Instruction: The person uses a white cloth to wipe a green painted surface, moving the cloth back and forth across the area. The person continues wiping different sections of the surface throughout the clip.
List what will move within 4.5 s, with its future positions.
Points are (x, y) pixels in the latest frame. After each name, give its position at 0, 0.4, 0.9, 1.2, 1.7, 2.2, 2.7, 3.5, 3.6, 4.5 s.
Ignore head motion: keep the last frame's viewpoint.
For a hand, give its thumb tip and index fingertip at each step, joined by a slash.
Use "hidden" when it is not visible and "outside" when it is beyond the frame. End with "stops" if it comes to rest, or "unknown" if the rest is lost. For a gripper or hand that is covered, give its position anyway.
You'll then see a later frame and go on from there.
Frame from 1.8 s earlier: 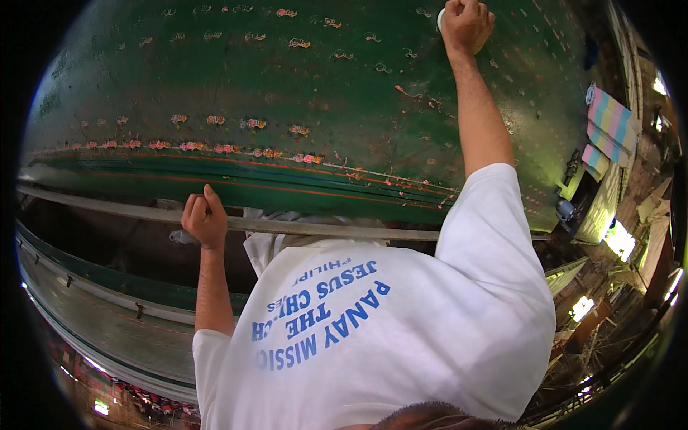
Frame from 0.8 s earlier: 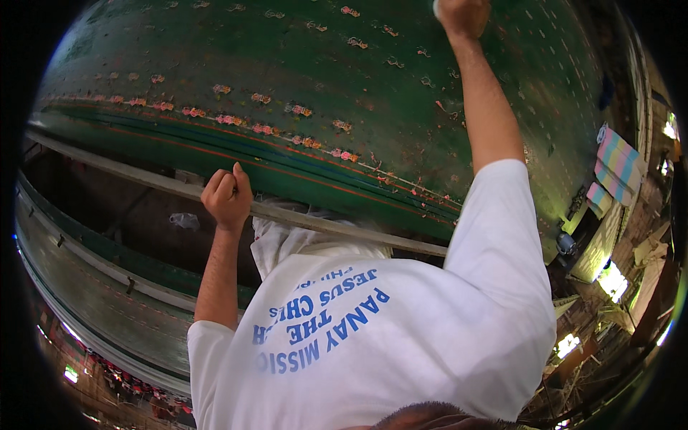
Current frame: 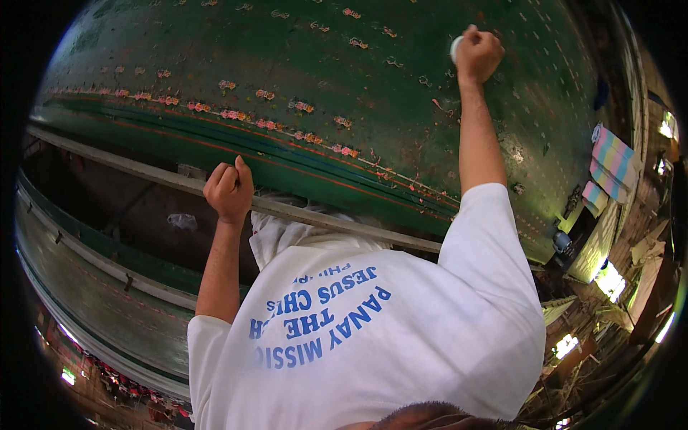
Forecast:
small white wiping cloth: (456, 48) (457, 60) (382, 70) (397, 44) (377, 53) (410, 11) outside (345, 44) (346, 56) outside
left hand: (239, 156)/(235, 182) (239, 157)/(236, 183) (238, 156)/(235, 182) (241, 154)/(236, 180) (217, 154)/(213, 179) (218, 151)/(214, 178) (216, 151)/(212, 178) (219, 154)/(215, 179) (219, 152)/(214, 179) (219, 149)/(216, 173)
right hand: (468, 25)/(471, 35) (475, 39)/(475, 51) (390, 40)/(399, 49) (408, 14)/(415, 24) (377, 23)/(386, 30) outside outside (343, 13)/(352, 22) (344, 24)/(353, 33) outside

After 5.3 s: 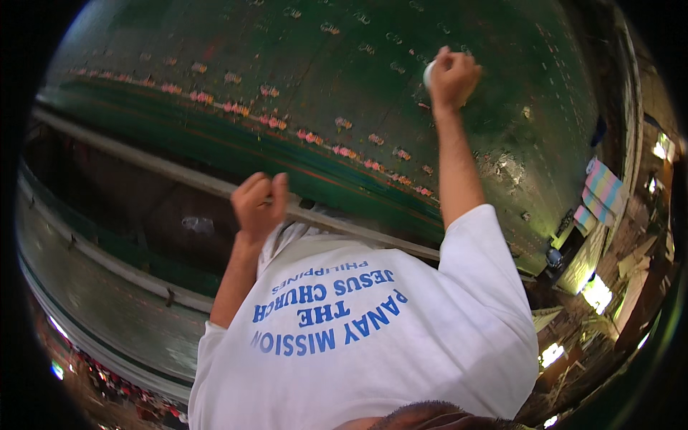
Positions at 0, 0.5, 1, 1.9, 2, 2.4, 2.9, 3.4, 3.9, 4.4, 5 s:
small white wiping cloth: (429, 74) (467, 50) (406, 63) (355, 86) (365, 107) (408, 122) (422, 156) (456, 154) (451, 178) (422, 172) (431, 162)
left hand: (281, 174)/(268, 199) (203, 155)/(198, 178) (206, 155)/(199, 179) (207, 139)/(201, 163) (207, 139)/(201, 164) (206, 137)/(198, 163) (206, 135)/(197, 162) (209, 132)/(199, 159) (204, 129)/(195, 155) (203, 129)/(193, 155) (203, 120)/(195, 144)
right hand: (442, 49)/(445, 59) (485, 33)/(486, 42) (421, 40)/(425, 50) (360, 59)/(368, 68) (373, 80)/(381, 90) (426, 102)/(428, 113) (446, 137)/(447, 145) (475, 139)/(473, 147) (472, 168)/(468, 176) (440, 156)/(443, 165) (453, 146)/(452, 156)

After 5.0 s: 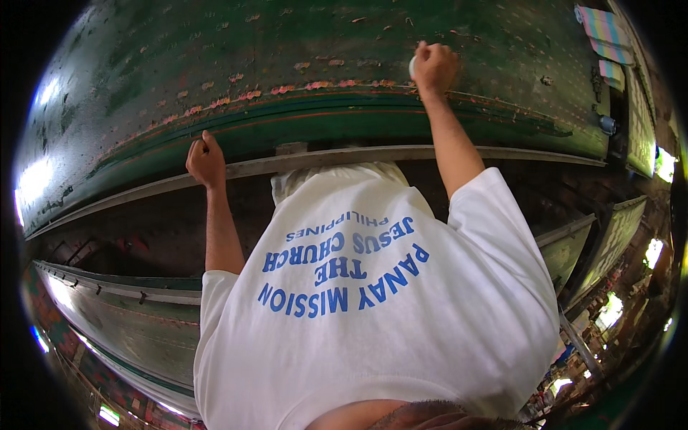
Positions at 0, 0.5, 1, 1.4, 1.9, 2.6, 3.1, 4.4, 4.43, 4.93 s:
small white wiping cloth: (413, 68) (401, 75) (419, 54) (396, 56) (381, 56) (403, 67) (394, 57) (353, 74) (351, 79) (350, 80)
left hand: (205, 132)/(208, 154) (200, 134)/(204, 153) (202, 127)/(205, 147) (201, 130)/(204, 150) (207, 131)/(209, 152) (198, 147)/(196, 170) (197, 144)/(194, 164) (196, 151)/(193, 173) (196, 151)/(194, 173) (196, 145)/(194, 167)
right hand: (420, 43)/(427, 52) (401, 50)/(411, 57) (419, 30)/(428, 37) (390, 33)/(400, 39) (380, 32)/(390, 38) (405, 41)/(412, 49) (404, 34)/(411, 40) (364, 43)/(371, 49) (366, 47)/(372, 53) (356, 50)/(363, 57)

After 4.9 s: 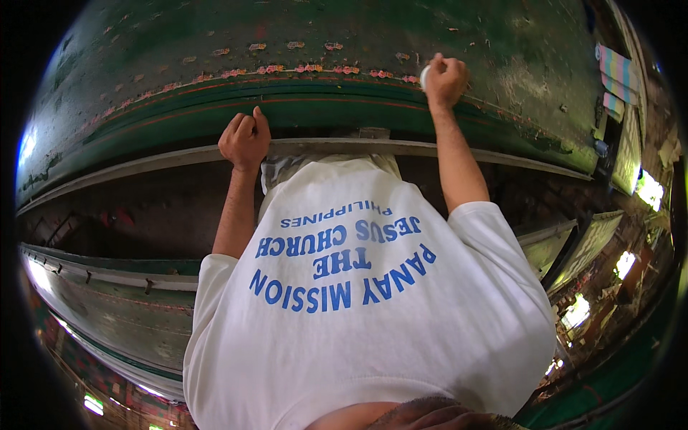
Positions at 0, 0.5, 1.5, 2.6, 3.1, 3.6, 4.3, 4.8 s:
small white wiping cloth: (425, 77) (434, 57) (397, 66) (415, 76) (409, 54) (413, 38) (405, 62) (391, 47)
right hand: (438, 53)/(442, 61) (437, 35)/(442, 42) (405, 39)/(413, 46) (427, 49)/(433, 56) (411, 25)/(417, 31) (417, 16)/(424, 23) (401, 35)/(407, 43) (390, 24)/(398, 32)

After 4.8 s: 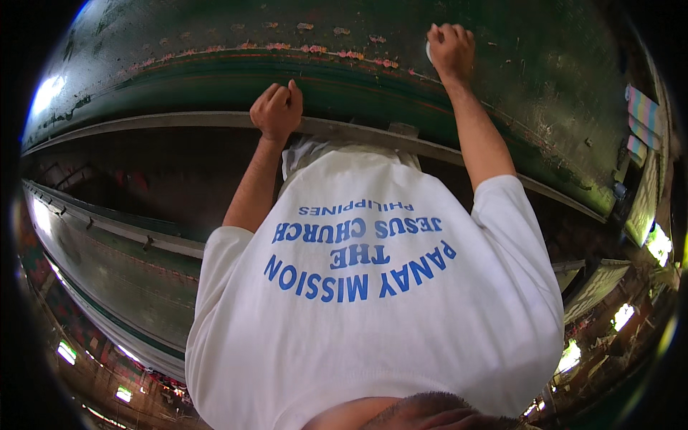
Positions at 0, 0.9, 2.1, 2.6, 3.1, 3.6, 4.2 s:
small white wiping cloth: (429, 51) (412, 44) (403, 65) (416, 66) (406, 42) (384, 31) (383, 41)
left hand: (293, 82)/(286, 103) (291, 85)/(284, 104) (197, 76)/(185, 95) (196, 81)/(185, 102) stops
right hand: (430, 29)/(437, 37) (409, 21)/(419, 28) (416, 41)/(421, 51) (430, 43)/(434, 52) (415, 23)/(420, 32) (395, 10)/(401, 18) (396, 14)/(403, 21)

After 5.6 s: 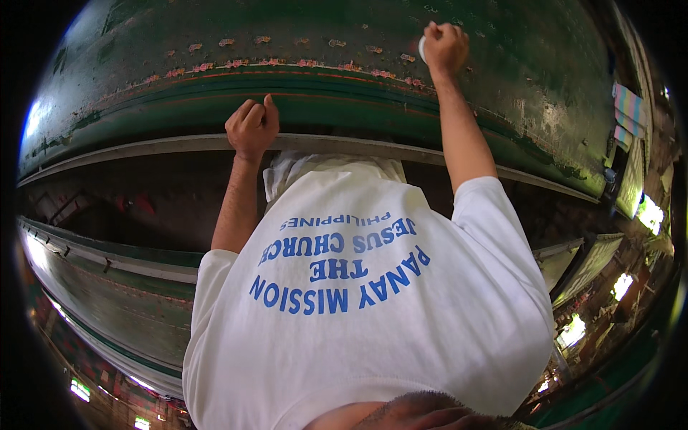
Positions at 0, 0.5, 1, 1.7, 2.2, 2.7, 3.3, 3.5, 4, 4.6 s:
small white wiping cloth: (423, 47) (404, 37) (394, 49) (416, 54) (413, 54) (390, 49) (354, 71) (393, 45) (375, 31) (330, 64)
right hand: (426, 27)/(432, 35) (409, 15)/(416, 22) (399, 26)/(407, 33) (418, 32)/(426, 41) (418, 32)/(424, 42) (396, 26)/(402, 35) (353, 40)/(364, 47) (391, 23)/(399, 32) (378, 9)/(386, 14) (332, 33)/(342, 38)

